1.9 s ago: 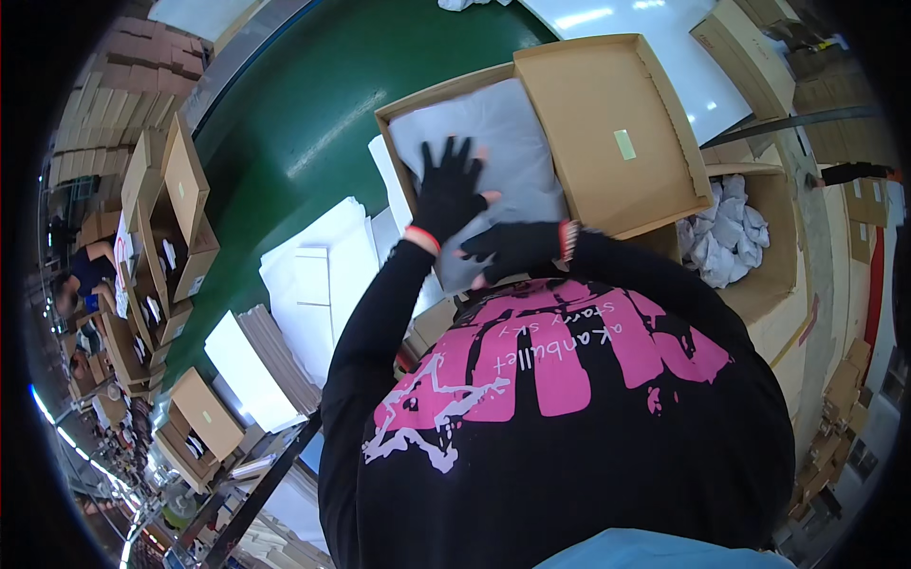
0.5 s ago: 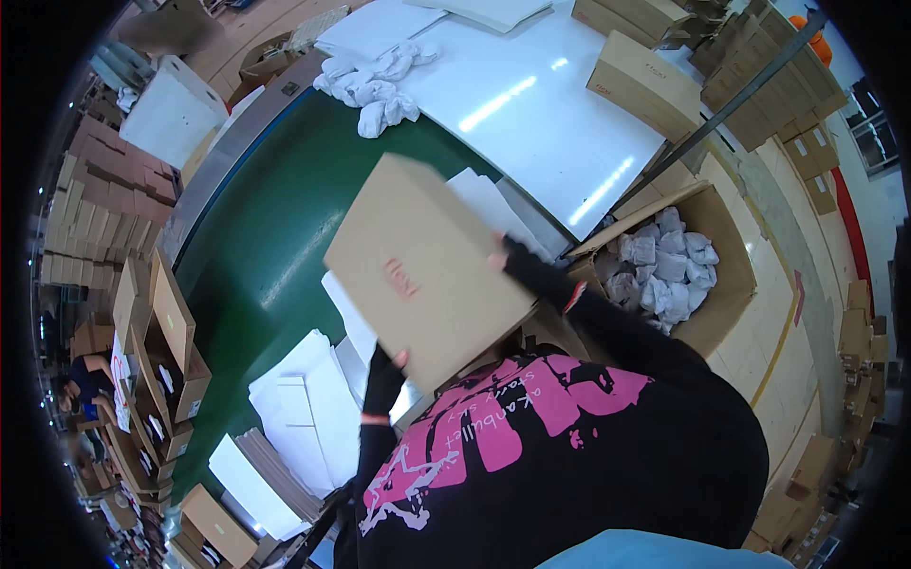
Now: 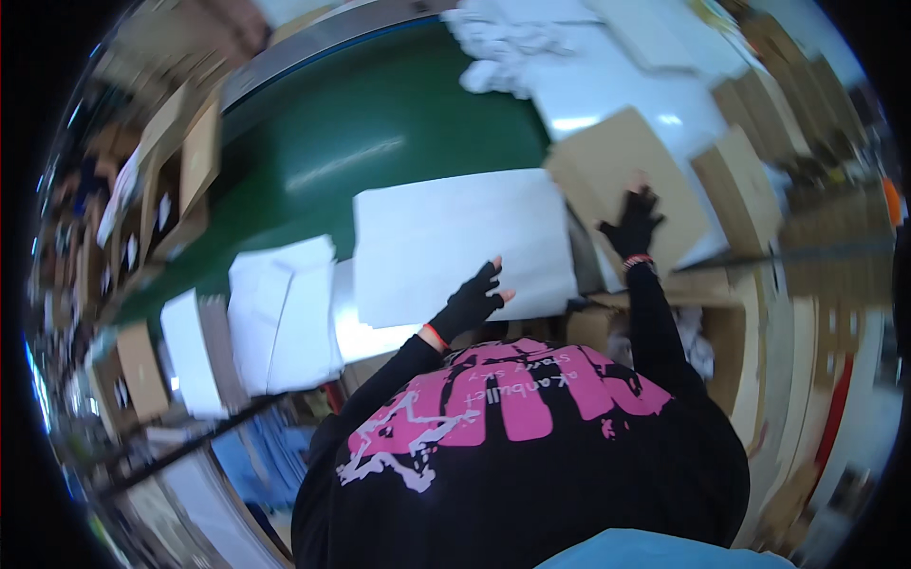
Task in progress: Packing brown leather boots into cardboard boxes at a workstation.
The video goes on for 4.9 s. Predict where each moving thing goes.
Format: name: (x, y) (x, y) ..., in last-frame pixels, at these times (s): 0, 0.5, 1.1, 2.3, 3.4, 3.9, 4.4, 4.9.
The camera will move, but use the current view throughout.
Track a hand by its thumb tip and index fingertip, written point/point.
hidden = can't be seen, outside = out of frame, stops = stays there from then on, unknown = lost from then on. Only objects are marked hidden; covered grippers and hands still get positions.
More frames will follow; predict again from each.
brown cardboard shoe box: (626, 185) (641, 168) stops
brown cardboard shoe box: (181, 178) (181, 178) (214, 152) (352, 100) (423, 223) stops
brown leather boot: hidden (143, 222) (163, 183) (290, 133) (339, 223) (292, 308) (226, 365) (236, 351)
brown leather boot: hidden (155, 212) (184, 171) (326, 119) (379, 215) (392, 247) (412, 238) (364, 258)
left hand: (512, 294)/(496, 259) (261, 190)/(251, 183) (304, 97)/(297, 98) (326, 186)/(326, 175) (368, 237)/(337, 195) (278, 356)/(249, 311) (234, 398)/(200, 367) (254, 361)/(229, 344)
right hand: (596, 222)/(636, 184) (557, 187)/(571, 167) (425, 250)/(426, 227) (409, 169)/(405, 158) (399, 254)/(410, 199) (427, 288)/(424, 235) (419, 222)/(448, 185) (394, 227)/(400, 205)

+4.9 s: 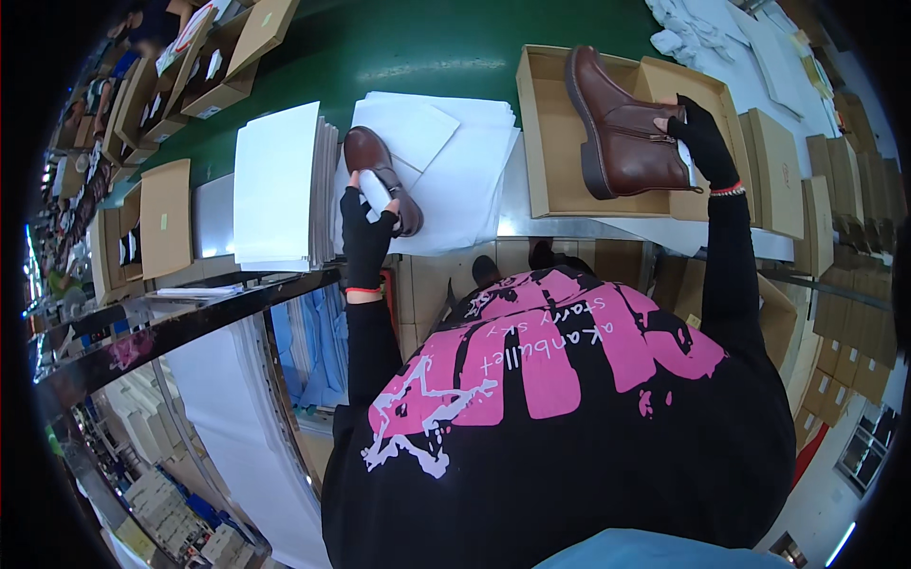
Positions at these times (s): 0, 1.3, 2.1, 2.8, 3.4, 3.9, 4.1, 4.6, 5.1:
brown leather boot: (626, 131) (444, 157) stops
long translucent tissue sheet: hidden (226, 394) (248, 396) (588, 130) (653, 143) (615, 137) (645, 121) (638, 132) (638, 127)
left hand: (393, 202)/(360, 174) (200, 405)/(194, 395) (241, 379)/(229, 383) (480, 149)/(453, 117) (435, 103)/(420, 88) (532, 184)/(516, 156) (541, 186)/(532, 152) (566, 206)/(554, 166) (572, 189)/(568, 164)
right hand: (661, 120)/(658, 106) (528, 177)/(524, 168) (423, 154)/(408, 146) (773, 143)/(769, 121) (783, 200)/(786, 181) (785, 187)/(792, 170) (725, 124)/(735, 100) (627, 140)/(623, 88) (609, 179)/(598, 123)

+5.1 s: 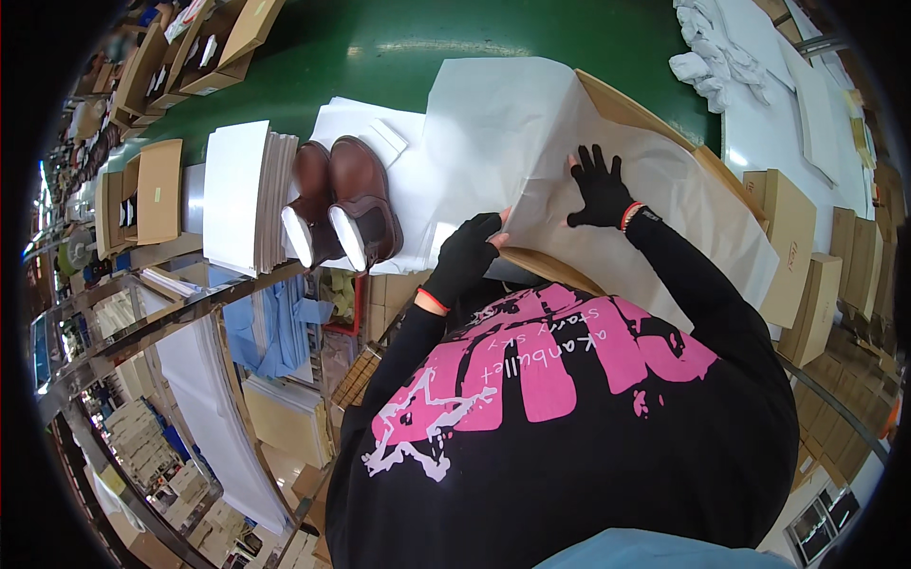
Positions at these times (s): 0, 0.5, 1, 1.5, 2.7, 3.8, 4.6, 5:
brown cardboard shoe box: (626, 199) (643, 209) (639, 210) (634, 205) (634, 205) (645, 210) (625, 239) (626, 243)
brown leather boot: (309, 202) (309, 202) (309, 202) (309, 202) (568, 169) (581, 175) stops
long translucent tissue sheet: (591, 185) (616, 203) (617, 205) (667, 229) (667, 229) (667, 229) (623, 260) (636, 252)
left hand: (506, 240)/(509, 209) (508, 248)/(512, 219) (507, 246)/(509, 220) (323, 259)/(288, 246) (456, 191)/(455, 168) (471, 165)/(462, 151) (471, 113)/(475, 115) (469, 200)/(477, 155)
right hand: (575, 219)/(577, 154) (697, 172)/(704, 156) (706, 175)/(714, 162) (636, 209)/(648, 147) (600, 165)/(582, 156) (594, 284)/(591, 256) (547, 294)/(547, 271) (569, 273)/(584, 258)

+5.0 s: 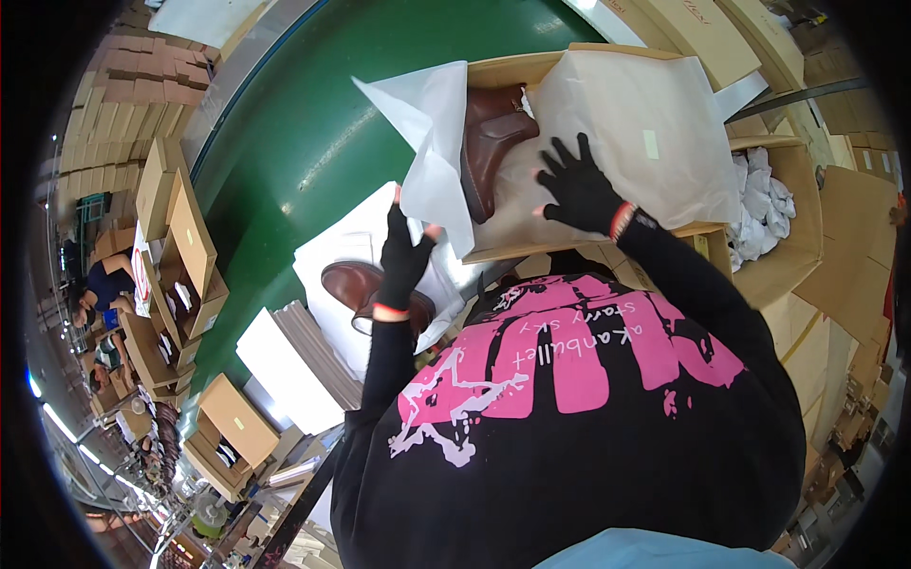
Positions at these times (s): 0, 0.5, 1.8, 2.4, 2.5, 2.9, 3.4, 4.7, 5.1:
brown leather boot: (367, 296) (367, 296) (367, 296) (367, 296) (367, 296) (367, 296) (367, 296) (455, 212) (565, 176)
long translucent tissue sheet: (584, 142) (583, 139) (602, 133) (602, 133) (602, 133) (602, 133) (602, 133) (628, 131) (644, 137)
white card sheet: (285, 370) (285, 370) (256, 358) (262, 389) (260, 368) (420, 151) (542, 143) (541, 96) (541, 96)
left hand: (437, 233)/(411, 200) (556, 232)/(543, 189) (259, 393)/(268, 401) (259, 414)/(265, 417) (257, 400)/(247, 402) (394, 227)/(366, 203) (510, 190)/(480, 149) (430, 230)/(416, 178) (547, 189)/(536, 149)
right hand: (557, 209)/(557, 187) (506, 194)/(478, 153) (467, 261)/(445, 243) (514, 229)/(497, 205) (517, 222)/(500, 197) (567, 159)/(565, 129) (676, 147)/(691, 126) (691, 127)/(703, 123) (743, 137)/(723, 121)

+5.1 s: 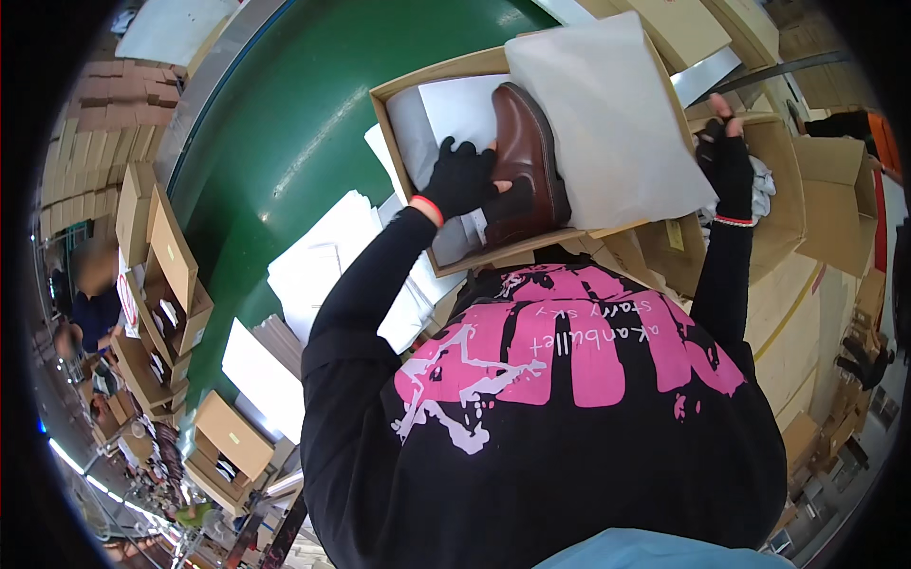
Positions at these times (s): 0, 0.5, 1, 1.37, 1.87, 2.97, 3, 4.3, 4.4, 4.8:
brown cardboard shoe box: (534, 149) (534, 149) (545, 141) (540, 144) (544, 138) (542, 38) (556, 16) outside stops
long translucent tissue sheet: (605, 125) (487, 137) (477, 150) (475, 152) (467, 162) hidden hidden hidden hidden hidden
left hand: (505, 187)/(492, 145) (552, 203)/(537, 130) (477, 250)/(467, 236) (457, 238)/(449, 226) (370, 219)/(399, 201) (488, 137)/(488, 101) (508, 107)/(505, 74) (410, 176)/(404, 172) (345, 193)/(340, 189) (209, 228)/(192, 235)
right hand: (712, 119)/(690, 104) (455, 238)/(444, 170) (582, 183)/(581, 149) (562, 220)/(555, 207) (721, 104)/(689, 92) (672, 65)/(651, 59) (697, 43)/(675, 38) (586, 132)/(581, 131) (560, 154)/(557, 139) (522, 168)/(523, 145)

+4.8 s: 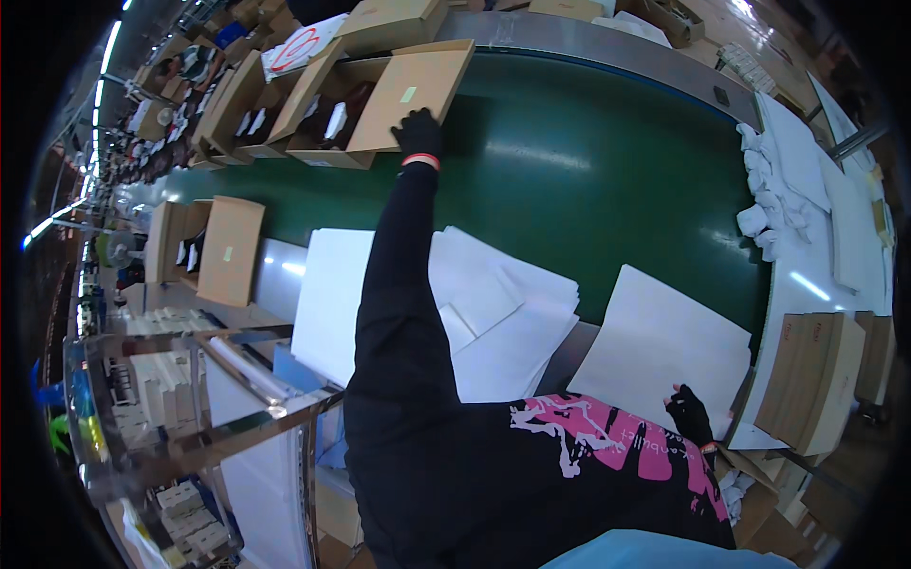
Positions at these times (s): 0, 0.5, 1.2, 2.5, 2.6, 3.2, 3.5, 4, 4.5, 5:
brown cardboard shoe box: (373, 107) (488, 112) (681, 174) (692, 393) (693, 392) (679, 387) (669, 373) (663, 389) (667, 368) (657, 395)
pair of brown leather boots: (333, 118) (439, 123) (653, 180) (658, 369) (657, 372) (522, 381) (462, 340) stops
left hand: (456, 134)/(438, 116) (628, 132)/(610, 105) (633, 227)/(643, 221) (638, 410)/(655, 369) (626, 395)/(641, 356) (455, 411)/(457, 352) (429, 364)/(414, 319) (304, 397)/(311, 392) (260, 387)/(257, 388) (229, 414)/(228, 402)
right hand: (665, 405)/(676, 390) (633, 386)/(643, 366) (640, 404)/(650, 386) (647, 420)/(646, 395) (641, 424)/(638, 407) (613, 439)/(621, 415) (618, 423)/(620, 404) (652, 421)/(659, 391) (644, 421)/(649, 394) (607, 425)/(616, 405)

